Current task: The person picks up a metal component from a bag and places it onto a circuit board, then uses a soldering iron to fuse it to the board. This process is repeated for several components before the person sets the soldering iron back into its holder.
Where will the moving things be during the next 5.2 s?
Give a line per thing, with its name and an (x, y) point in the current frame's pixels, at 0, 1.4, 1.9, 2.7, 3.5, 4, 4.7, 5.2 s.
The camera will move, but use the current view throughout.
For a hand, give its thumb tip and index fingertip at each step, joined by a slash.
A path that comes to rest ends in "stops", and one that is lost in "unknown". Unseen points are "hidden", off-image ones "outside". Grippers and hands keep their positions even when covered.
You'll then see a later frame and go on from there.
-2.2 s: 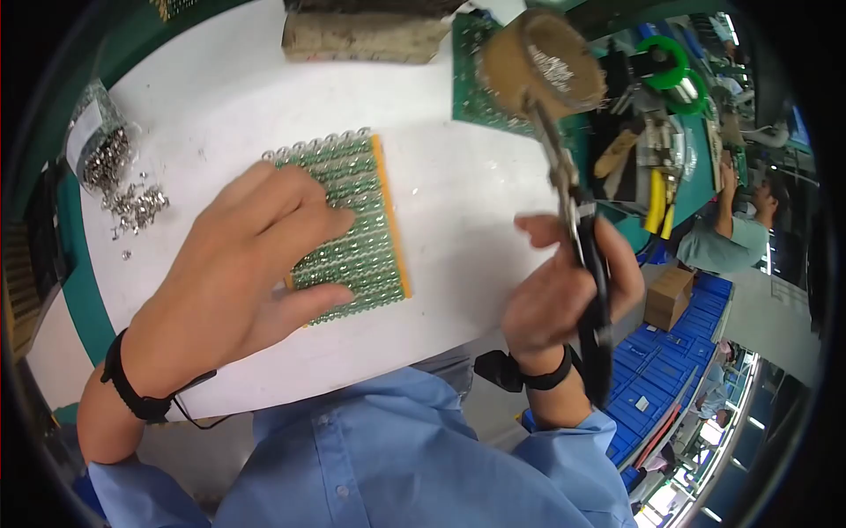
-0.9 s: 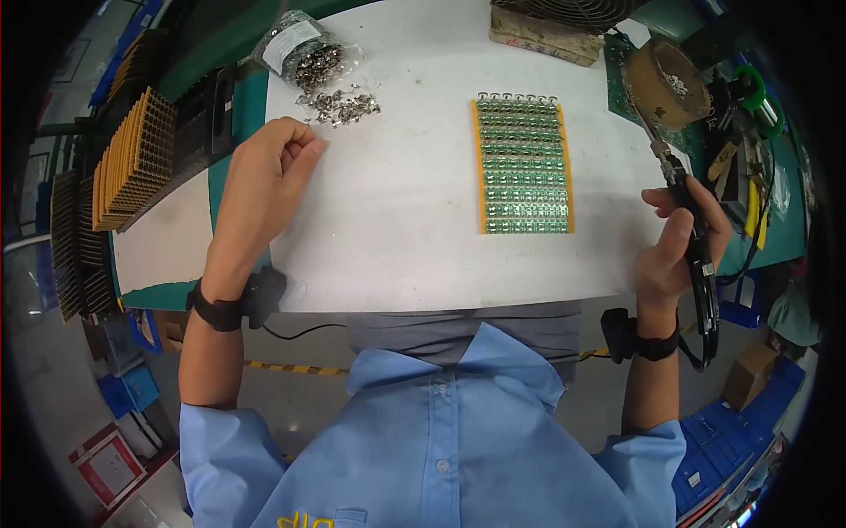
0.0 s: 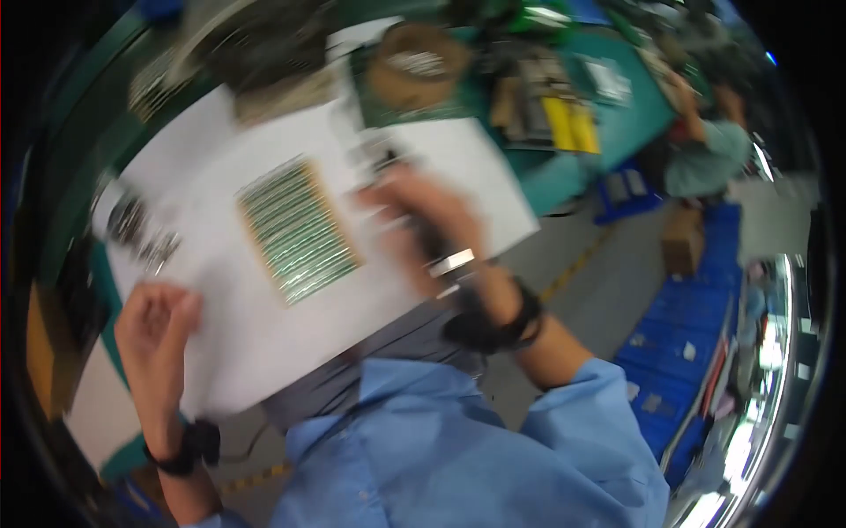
black soldering iron with solder feeder: (420, 224) (338, 295) (425, 198) (440, 220) (395, 245) (392, 243) (382, 255) (408, 256)
left hand: (186, 301)/(179, 299) (281, 313)/(277, 313) (272, 218)/(264, 222) (313, 222)/(306, 215) (304, 216)/(296, 201) (314, 209)/(306, 191) (321, 239)/(311, 207) (337, 236)/(327, 200)
right hand: (383, 243)/(374, 193) (315, 341)/(324, 324) (417, 257)/(439, 202) (485, 301)/(448, 215) (438, 332)/(392, 242) (432, 322)/(394, 241) (416, 327)/(382, 257) (450, 338)/(411, 259)

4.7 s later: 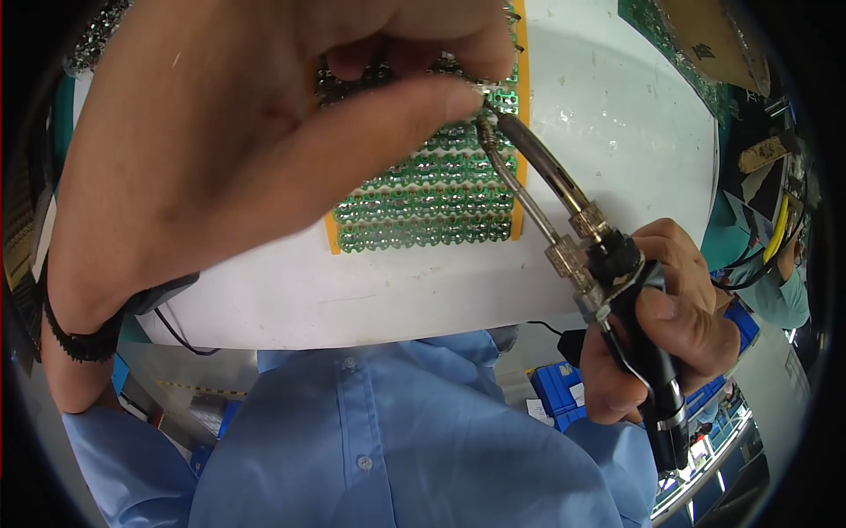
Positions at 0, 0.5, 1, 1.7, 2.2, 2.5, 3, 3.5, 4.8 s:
black soldering iron with solder feeder: (613, 264) (627, 276) (649, 269) (676, 260) (688, 265) (686, 263) (709, 270) (710, 276) (682, 274)
small metal component: (484, 91) (515, 123) (551, 122) (590, 104) (593, 107) (603, 110) (632, 107) hidden hidden
left hand: (494, 126)/(497, 48) (541, 150)/(550, 62) (597, 163)/(612, 74) (529, 168)/(568, 60) (532, 187)/(588, 79) (519, 206)/(589, 92) (565, 211)/(645, 102) (535, 195)/(615, 90) (508, 209)/(604, 110)
right hand: (590, 427)/(632, 288) (599, 437)/(647, 308) (624, 413)/(673, 303) (647, 418)/(691, 293) (662, 412)/(710, 286) (664, 418)/(695, 289) (682, 418)/(710, 294) (688, 430)/(715, 303) (668, 428)/(712, 301)

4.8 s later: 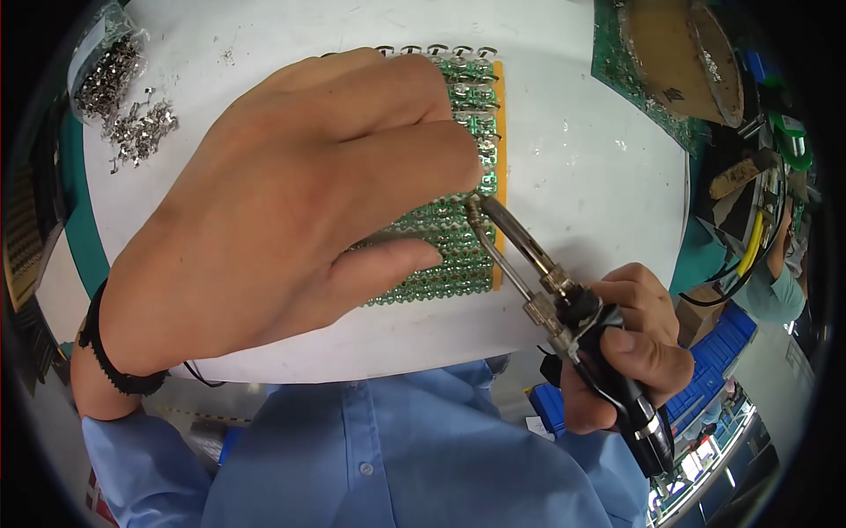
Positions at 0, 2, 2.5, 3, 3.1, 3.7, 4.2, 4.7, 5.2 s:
black soldering iron with solder feeder: (580, 312) (577, 306) (562, 300) (602, 313) (629, 310) (644, 333) (570, 311) (572, 309) (594, 322)
left hand: (404, 268)/(475, 177) (389, 261)/(443, 166) (383, 261)/(432, 169) (385, 258)/(436, 165) (389, 267)/(443, 169) (402, 265)/(459, 175) (387, 263)/(447, 170) unknown
right hand: (569, 452)/(614, 336) (581, 440)/(616, 332) (554, 451)/(594, 323) (601, 446)/(642, 338) (625, 429)/(665, 327) (651, 438)/(699, 331) (566, 452)/(599, 336) (566, 442)/(605, 336) (594, 460)/(636, 353)

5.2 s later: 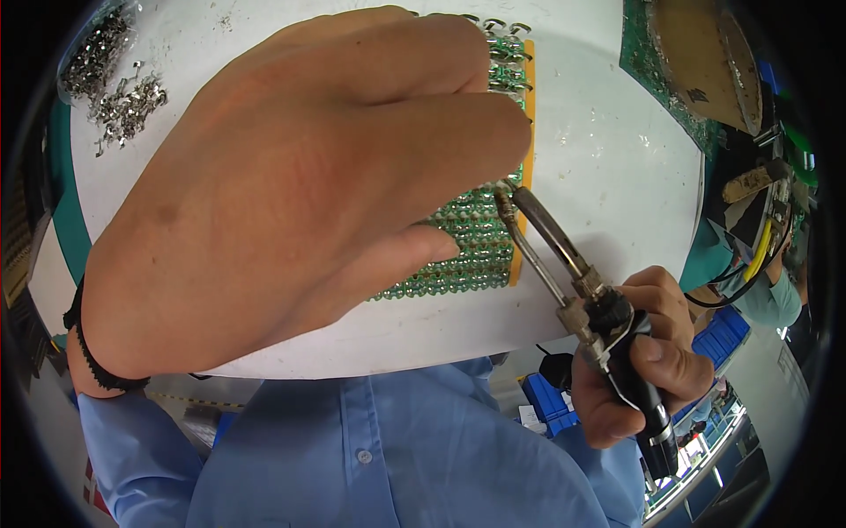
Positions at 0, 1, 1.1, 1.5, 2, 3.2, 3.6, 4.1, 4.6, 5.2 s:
black soldering iron with solder feeder: (608, 314) (654, 296) (655, 292) (658, 308) (669, 275) (572, 417) (588, 363) (605, 355) (684, 308) (639, 317)
small metal component: hidden hidden hidden hidden hidden (500, 360) (487, 358) (521, 380) hidden hidden
left hand: (414, 247)/(479, 149) (404, 251)/(469, 154) (403, 246)/(469, 151) (434, 217)/(480, 140) (74, 191)/(77, 167) (466, 350)/(464, 368) (468, 367)/(475, 353) (488, 394)/(487, 373) (515, 125)/(491, 119) (521, 169)/(508, 139)
right hand: (604, 457)/(650, 348) (636, 429)/(687, 326) (636, 419)/(683, 313) (643, 382)/(682, 280) (677, 322)/(693, 251) (471, 392)/(522, 489) (478, 355)/(564, 425) (527, 382)/(615, 380) (622, 410)/(694, 315) (615, 465)/(660, 338)

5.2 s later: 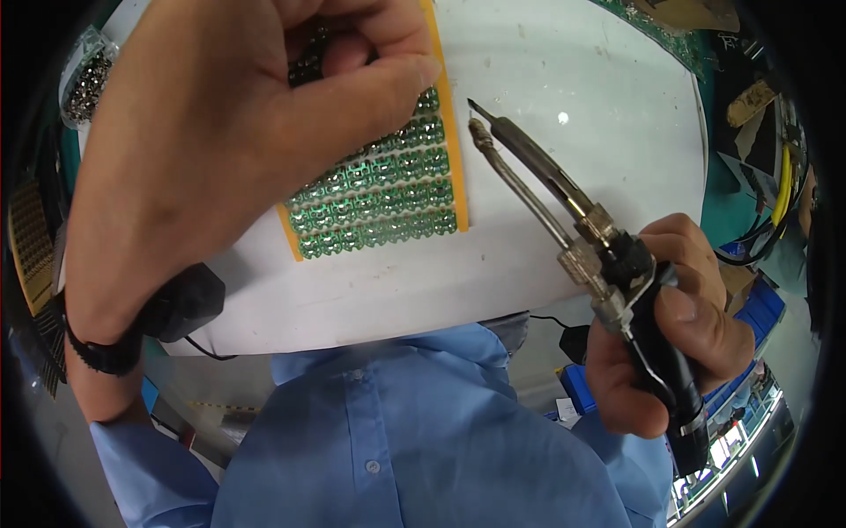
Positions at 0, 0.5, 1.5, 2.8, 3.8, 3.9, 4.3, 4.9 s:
black soldering iron with solder feeder: (629, 265) (568, 255) (577, 238) (611, 239) (653, 265) (654, 264) (653, 266) (697, 274)
small metal component: hidden hidden (430, 106) (454, 95) (501, 93) (501, 92) (499, 93) hidden
left hand: (437, 104)/(415, 77) (401, 96)/(380, 65) (365, 170)/(347, 122) (393, 148)/(390, 74) (464, 162)/(485, 65) (473, 164)/(499, 67) (464, 170)/(497, 75) (365, 223)/(397, 98)
right hand: (611, 478)/(660, 290) (551, 465)/(581, 271) (567, 431)/(591, 262) (607, 439)/(645, 271) (633, 458)/(685, 296) (633, 459)/(686, 296) (628, 457)/(685, 299) (666, 435)/(725, 297)

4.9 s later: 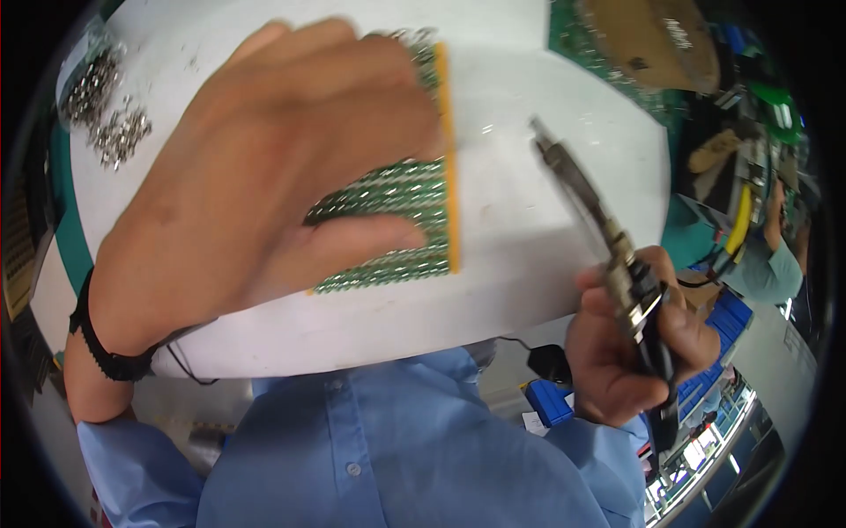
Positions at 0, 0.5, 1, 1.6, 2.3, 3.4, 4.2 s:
black soldering iron with solder feeder: (640, 288) (694, 256) (556, 288) (562, 283) (579, 293) (633, 281) (624, 243)
left hand: (368, 250)/(401, 149) (396, 248)/(422, 142) (408, 278)/(437, 160) (401, 272)/(441, 163) (388, 259)/(425, 159) (383, 185)/(397, 116) (160, 147)/(158, 131)
right hand: (624, 416)/(663, 305) (709, 342)/(722, 225) (551, 444)/(588, 310) (559, 431)/(594, 306) (583, 435)/(617, 316) (623, 332)/(657, 231) (611, 223)/(640, 191)

